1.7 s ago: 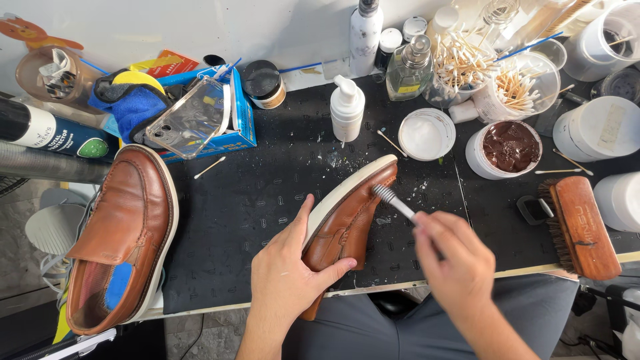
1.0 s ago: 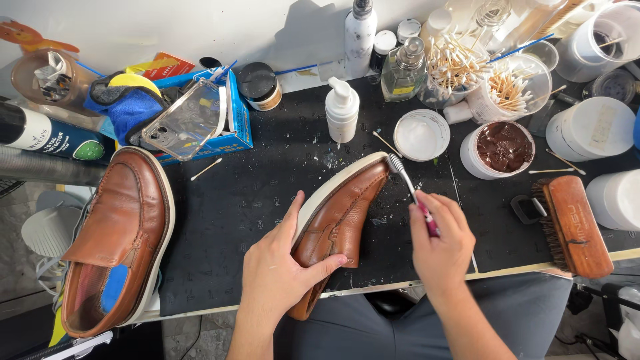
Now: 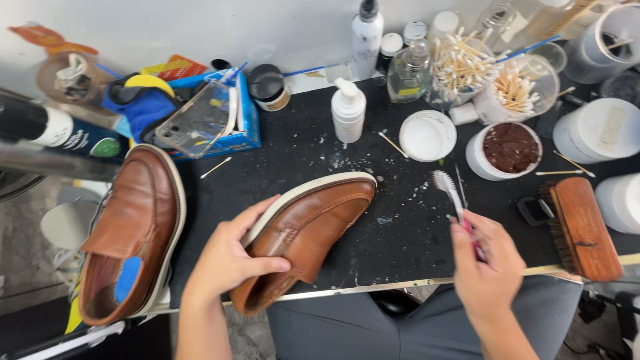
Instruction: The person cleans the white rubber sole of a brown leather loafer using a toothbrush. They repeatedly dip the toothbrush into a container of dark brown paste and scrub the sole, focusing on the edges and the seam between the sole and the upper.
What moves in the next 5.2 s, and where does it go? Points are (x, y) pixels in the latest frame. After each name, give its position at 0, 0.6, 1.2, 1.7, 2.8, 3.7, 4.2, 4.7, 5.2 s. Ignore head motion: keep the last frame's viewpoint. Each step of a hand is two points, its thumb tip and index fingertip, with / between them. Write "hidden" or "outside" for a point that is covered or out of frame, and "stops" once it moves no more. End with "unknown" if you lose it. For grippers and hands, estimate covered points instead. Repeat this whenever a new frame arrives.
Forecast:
brown leather loafer with white sole: (303, 235) (294, 219) (310, 222) (311, 224) (315, 230) (313, 227) (314, 226) (313, 227) (323, 247)
white and pink toothbrush: (461, 214) (436, 222) (346, 243) (345, 238) (377, 234) (374, 227) (374, 222) (397, 227) (569, 192)
left hand: (297, 268)/(284, 194) (305, 255)/(267, 186) (329, 265)/(287, 201) (329, 263)/(286, 198) (324, 272)/(290, 196) (321, 268)/(285, 190) (321, 266)/(285, 189) (320, 267)/(286, 188) (340, 263)/(284, 180)
right hand: (458, 227)/(466, 213) (439, 245)/(446, 224) (352, 258)/(352, 241) (350, 250)/(353, 239) (384, 240)/(387, 232) (380, 236)/(384, 230) (378, 235)/(380, 231) (397, 241)/(402, 229) (571, 206)/(576, 196)

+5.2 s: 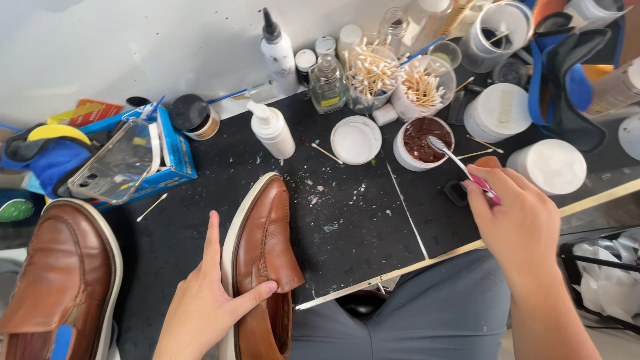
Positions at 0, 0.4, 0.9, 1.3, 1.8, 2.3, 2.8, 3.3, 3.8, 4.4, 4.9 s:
brown leather loafer with white sole: (260, 270) (271, 271) (269, 291) (285, 330) stops
white and pink toothbrush: (465, 171) (461, 163) (398, 211) (334, 271) (322, 259) (316, 287) (313, 289) (310, 285) (321, 268) (321, 267) (314, 291)
left hand: (278, 282)/(209, 210) (288, 245)/(252, 181) (257, 236)/(266, 184) (250, 311)/(260, 236) (250, 318)/(268, 239) (249, 317)/(268, 239) (248, 317)/(268, 239) (241, 317)/(266, 239) stops
right hand: (469, 183)/(472, 173) (468, 177)/(467, 167) (405, 226)/(401, 210) (347, 277)/(337, 264) (337, 268)/(328, 254) (332, 288)/(319, 276) (331, 289)/(316, 278) (323, 285)/(312, 274) (328, 278)/(323, 263) (331, 277)/(324, 263) (328, 292)/(316, 279)

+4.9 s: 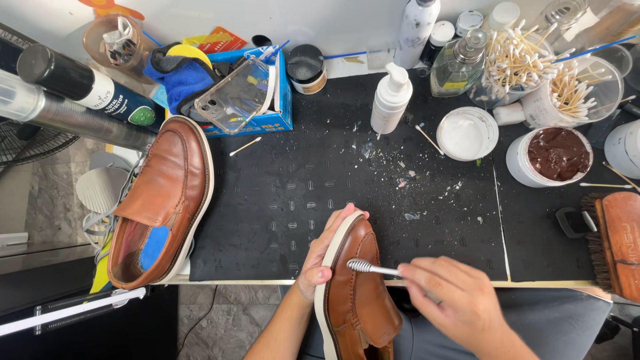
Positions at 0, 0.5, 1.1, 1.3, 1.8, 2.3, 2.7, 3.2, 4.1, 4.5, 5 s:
brown leather loafer with white sole: (355, 297) (357, 297) (356, 301) (355, 301) (354, 301) (354, 300) (355, 301) (362, 303) (364, 303) (364, 308) (362, 316)
white and pink toothbrush: (397, 272) (405, 262) (405, 213) (397, 223) (390, 228) (407, 219) (394, 258) (403, 278) (401, 298) (404, 304) (395, 339)
left hand: (325, 273)/(355, 205) (328, 275)/(356, 208) (333, 271)/(368, 209) (329, 268)/(366, 209) (331, 269)/(367, 209) (328, 270)/(365, 210) (331, 270)/(369, 211) (339, 270)/(371, 212) (347, 270)/(377, 212) (352, 269)/(377, 210) (360, 271)/(380, 213)
right hand: (410, 278)/(405, 261) (419, 274)/(414, 259) (431, 213)/(403, 208) (426, 219)/(398, 215) (409, 224)/(388, 221) (415, 220)/(397, 219) (414, 257)/(394, 249) (417, 287)/(410, 267) (416, 301)/(407, 281) (416, 306)/(406, 292) (418, 343)/(398, 331)

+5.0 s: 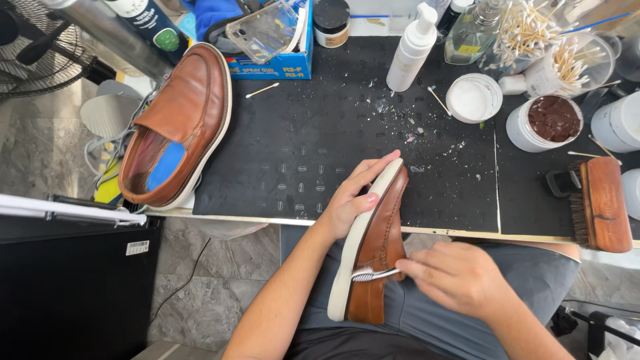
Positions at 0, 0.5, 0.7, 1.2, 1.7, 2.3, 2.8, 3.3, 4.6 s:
brown leather loafer with white sole: (370, 245) (375, 252) (381, 257) (374, 249) (360, 185) (366, 164) (368, 163) (391, 166) (391, 158)
white and pink toothbrush: (398, 270) (594, 178) (593, 149) (585, 133) (600, 136) (583, 135) (582, 136) (599, 136) (516, 163)
left hand: (375, 198)/(394, 153) (393, 199)/(397, 161) (389, 204)/(386, 170) (355, 270)/(345, 234) (342, 178)/(346, 158) (351, 154)/(357, 128) (353, 154)/(363, 127) (371, 155)/(382, 130) (373, 154)/(386, 129)
right hand: (419, 276)/(403, 260) (595, 192)/(598, 179) (600, 170)/(605, 156) (598, 153)/(593, 139) (610, 153)/(608, 139) (591, 149)/(593, 142) (588, 152)/(593, 142) (608, 153)/(609, 138) (527, 179)/(522, 158)

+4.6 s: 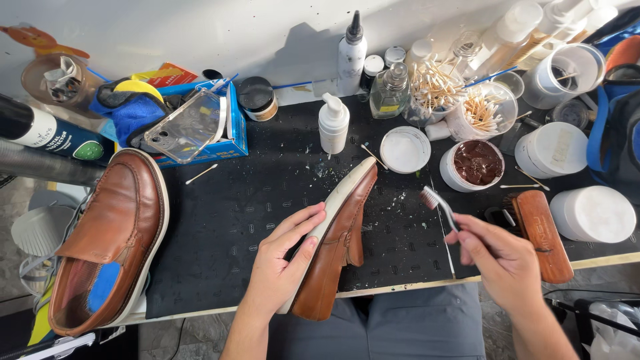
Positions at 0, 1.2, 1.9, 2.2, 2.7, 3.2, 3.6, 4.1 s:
white and pink toothbrush: (451, 220) (364, 264) (367, 249) (378, 230) (367, 250) (390, 216) (398, 202) (375, 236)
left hand: (315, 240)/(323, 214) (315, 242)/(324, 215) (314, 241)/(324, 216) (310, 238)/(320, 214) (310, 238)/(319, 213) (313, 242)/(324, 216) (314, 245)/(326, 215) (342, 288)/(327, 214)
right hand: (463, 235)/(456, 215) (378, 262)/(370, 243) (378, 251)/(373, 232) (382, 240)/(381, 221) (375, 253)/(369, 238) (395, 232)/(389, 219) (405, 208)/(395, 197) (390, 229)/(378, 220)

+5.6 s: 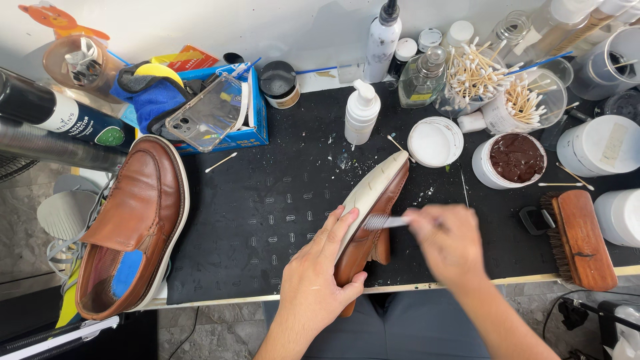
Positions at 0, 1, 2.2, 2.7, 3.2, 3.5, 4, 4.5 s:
brown leather loafer with white sole: (366, 226) (323, 244) (330, 243) (327, 239) (334, 239) (336, 229) (326, 232) (348, 238)
white and pink toothbrush: (409, 220) (364, 246) (398, 228) (355, 258) (391, 231) (377, 249) (577, 178) (556, 183)
left hand: (363, 280)/(352, 206) (301, 289)/(309, 210) (317, 287)/(311, 213) (319, 283)/(313, 212) (326, 284)/(317, 216) (338, 279)/(314, 213) (300, 265)/(301, 223) (335, 272)/(300, 222)
right hand: (414, 226)/(407, 214) (367, 266)/(367, 243) (394, 246)/(396, 225) (370, 260)/(367, 241) (387, 250)/(386, 229) (385, 262)/(374, 243) (574, 192)/(585, 183) (561, 198)/(567, 186)

